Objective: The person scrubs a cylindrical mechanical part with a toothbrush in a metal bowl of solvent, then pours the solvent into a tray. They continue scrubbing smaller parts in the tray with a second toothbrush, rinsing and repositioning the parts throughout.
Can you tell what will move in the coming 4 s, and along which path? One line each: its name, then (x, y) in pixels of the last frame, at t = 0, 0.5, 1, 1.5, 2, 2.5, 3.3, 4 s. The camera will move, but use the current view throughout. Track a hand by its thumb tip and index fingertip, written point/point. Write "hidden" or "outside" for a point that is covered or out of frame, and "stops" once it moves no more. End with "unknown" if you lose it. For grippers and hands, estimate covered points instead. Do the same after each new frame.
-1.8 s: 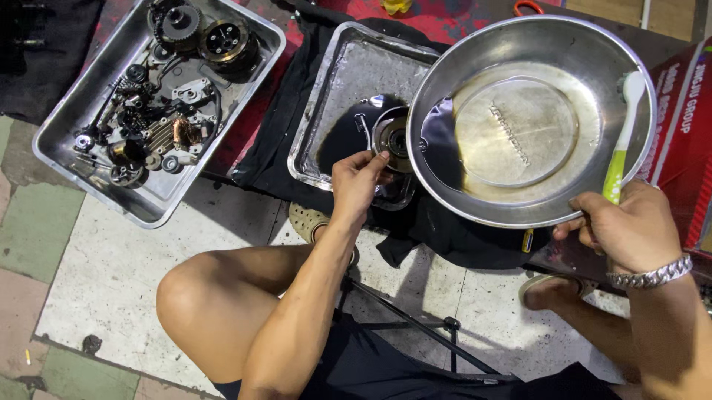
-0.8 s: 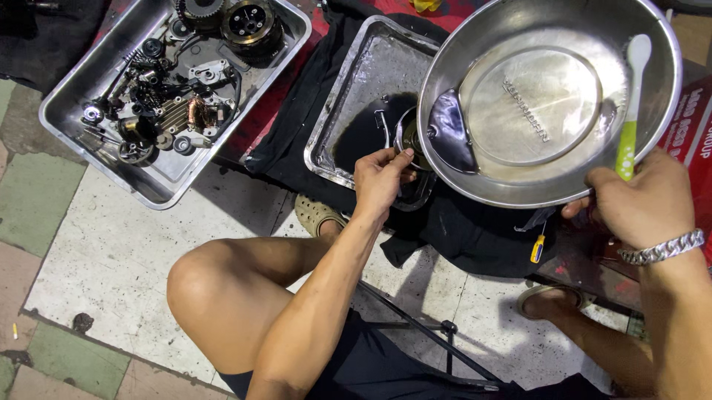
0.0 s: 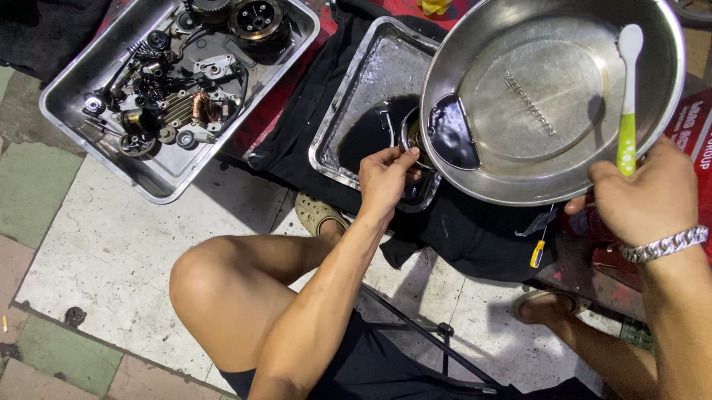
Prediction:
round steel bowl: (552, 92) (549, 88) (547, 86) (580, 119) (579, 224) (538, 231) (520, 231) (520, 231)
metal clutch drum with splined shaft: (414, 134) (412, 133) (412, 134) (429, 136) (482, 141) (552, 207) (526, 223) (541, 222)
green and white toothbrush: (630, 103) (622, 96) (617, 93) (681, 173) (646, 274) (585, 271) (565, 268) (572, 205)
left hand: (415, 148)/(417, 156) (414, 146)/(417, 154) (415, 146)/(416, 154) (409, 146)/(414, 156) (447, 147)/(447, 157) (521, 205)/(515, 213) (508, 223)/(501, 214) (513, 234)/(546, 216)
right hand: (600, 167)/(604, 148) (600, 162)/(602, 138) (595, 154)/(602, 128) (622, 205)/(628, 206) (593, 299)/(592, 292) (548, 294)/(548, 289) (546, 289)/(537, 308) (547, 243)/(541, 219)

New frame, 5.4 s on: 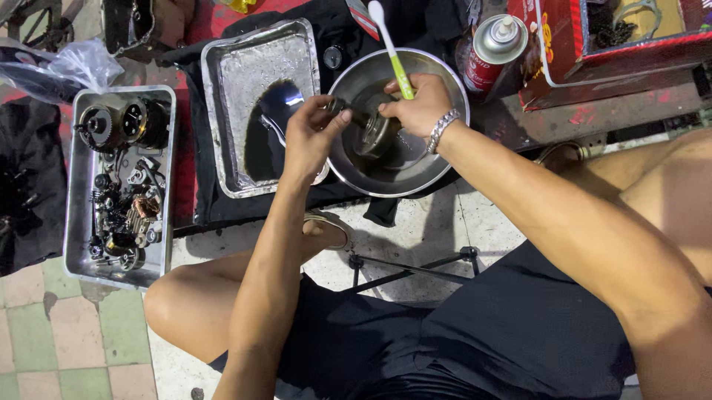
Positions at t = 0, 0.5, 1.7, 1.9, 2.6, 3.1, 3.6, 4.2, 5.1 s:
round steel bowl: (396, 122) (396, 122) (396, 122) (396, 122) (396, 122) (406, 133) (414, 129) (435, 102) (454, 60)
metal clutch drum with splined shaft: (372, 131) (361, 122) (369, 129) (380, 134) (369, 126) (357, 138) (335, 131) (287, 120) (326, 140)
green and white toothbrush: (393, 53) (385, 46) (425, 89) (401, 87) (362, 131) (456, 136) (461, 125) (499, 88) (523, 46)
left hand: (351, 117)/(336, 97) (328, 113)/(327, 111) (337, 124)/(336, 129) (346, 132)/(347, 137) (345, 136)/(353, 143) (331, 156)/(338, 160) (311, 153)/(317, 157) (267, 149)/(274, 154) (312, 159)/(320, 157)
right hand: (382, 108)/(390, 92) (386, 82)/(387, 79) (408, 134)/(417, 134) (386, 137)/(395, 130) (373, 147)/(378, 140) (449, 160)/(462, 177) (457, 167)/(455, 175) (489, 146)/(488, 156) (508, 117)/(507, 124)

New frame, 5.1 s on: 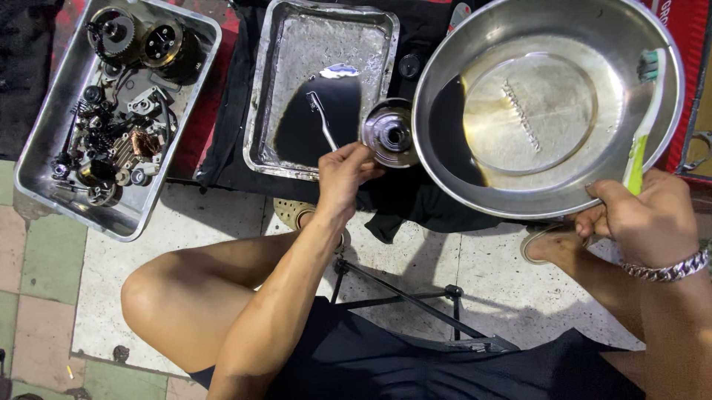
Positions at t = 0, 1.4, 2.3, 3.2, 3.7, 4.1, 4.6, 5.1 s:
round steel bowl: (547, 106) (525, 76) (521, 72) (524, 70) (518, 72) (513, 73) (541, 69) (571, 78)
metal clutch drum with splined shaft: (393, 133) (417, 155) (417, 154) (417, 152) (415, 153) (413, 155) (420, 136) (396, 92)
green and white toothbrush: (645, 124) (615, 91) (614, 91) (623, 92) (619, 97) (617, 100) (659, 125) (667, 101)
left hand: (369, 147)/(378, 149) (404, 158)/(410, 160) (405, 156)/(413, 156) (407, 154)/(415, 154) (407, 154)/(413, 154) (405, 155)/(412, 155) (397, 149)/(405, 151) (358, 109)/(371, 109)
right hand: (598, 184)/(588, 189) (573, 146)/(556, 139) (575, 148)/(585, 114) (590, 148)/(602, 128) (584, 150)/(584, 136) (585, 151)/(591, 135) (608, 148)/(602, 156) (604, 161)/(597, 164)

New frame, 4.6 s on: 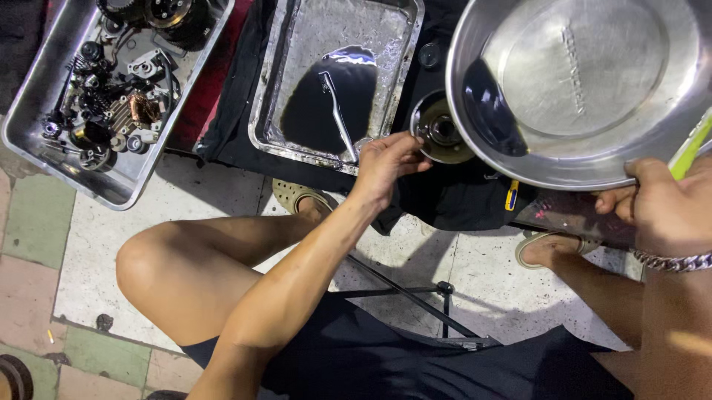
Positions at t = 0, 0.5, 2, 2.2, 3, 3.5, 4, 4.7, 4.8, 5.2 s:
round steel bowl: (584, 69) (619, 82) (499, 138) stops
metal clutch drum with splined shaft: (442, 128) (433, 78) (518, 138) (520, 146) (518, 133) (518, 140) (493, 136) (462, 118) (461, 119) (473, 127)
green and white toothbrush: (695, 142) outside (608, 79) (583, 62) (591, 54) (582, 63) (577, 98) (550, 128) (549, 130) (542, 130)
left hand: (416, 139)/(424, 141) (389, 93)/(402, 93) (480, 139)/(507, 118) (491, 161)/(511, 131) (489, 127)/(498, 98) (519, 136)/(516, 105) (504, 115)/(485, 103) (463, 91)/(450, 95) (462, 94)/(450, 94) (475, 107)/(458, 105)
right hand: (637, 161)/(628, 168) (635, 175)/(626, 177) (563, 123)/(561, 125) (536, 106)/(536, 107) (530, 101)/(539, 102) (521, 116)/(533, 112) (553, 134)/(538, 146) (535, 158)/(519, 177) (535, 158)/(520, 173) (527, 161)/(512, 178)

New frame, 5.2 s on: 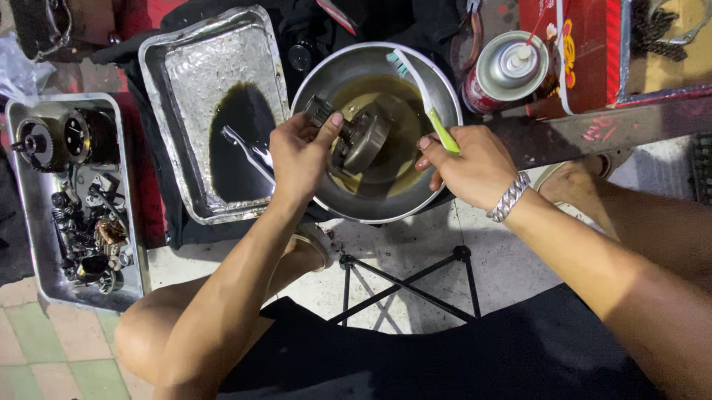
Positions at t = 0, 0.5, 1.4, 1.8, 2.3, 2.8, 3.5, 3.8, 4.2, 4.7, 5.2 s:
metal clutch drum with splined shaft: (358, 136) (389, 146) (381, 155) (364, 155) (366, 158) (366, 169) (366, 174) (346, 144) (343, 133) (349, 130) (354, 128)
green and white toothbrush: (426, 101) (437, 93) (401, 90) (370, 129) (381, 113) (375, 125) (384, 100) (423, 70) (419, 75) (416, 80) (410, 82)
left hand: (343, 120)/(334, 122) (365, 159)/(358, 125) (343, 153)/(353, 147) (322, 153)/(341, 161) (322, 155)/(343, 161) (325, 163)/(344, 168) (325, 167)/(345, 167) (305, 144)/(313, 138) (316, 130)/(306, 123) (317, 126)/(311, 123) (323, 121)/(315, 118)
right hand: (424, 143)/(426, 162) (402, 157)/(410, 160) (388, 146)/(398, 161) (392, 172)/(385, 162) (378, 176)/(378, 165) (378, 180)/(385, 171) (375, 169)/(386, 183) (404, 126)/(408, 149) (410, 124)/(416, 140) (410, 127)/(414, 138) (407, 133)/(409, 141)

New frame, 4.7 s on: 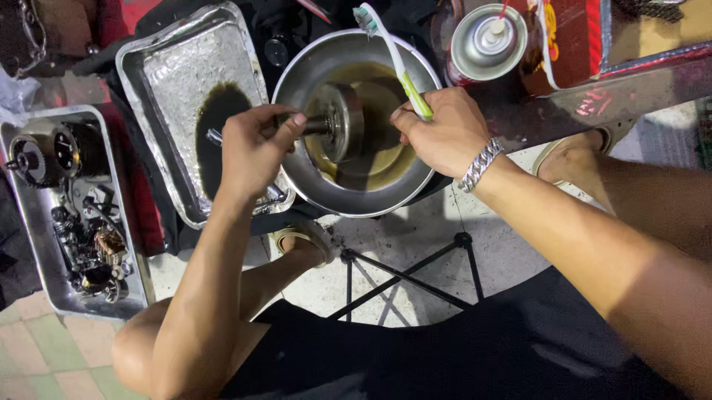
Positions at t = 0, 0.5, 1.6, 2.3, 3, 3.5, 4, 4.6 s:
metal clutch drum with splined shaft: (336, 122) (340, 120) (306, 41) outside outside hidden hidden hidden
green and white toothbrush: (398, 63) (392, 67) (385, 92) (455, 94) (419, 104) (418, 71) (369, 140) (267, 201)
left hand: (302, 122)/(297, 119) (306, 116)/(300, 113) (210, 23)/(250, 46) outside outside outside (307, 210)/(302, 191) (218, 249)/(210, 240)
right hand: (396, 114)/(403, 124) (394, 120)/(398, 128) (393, 137)/(405, 135) (459, 120)/(454, 122) (422, 140)/(423, 118) (431, 120)/(427, 113) (389, 176)/(386, 160) (275, 220)/(276, 213)

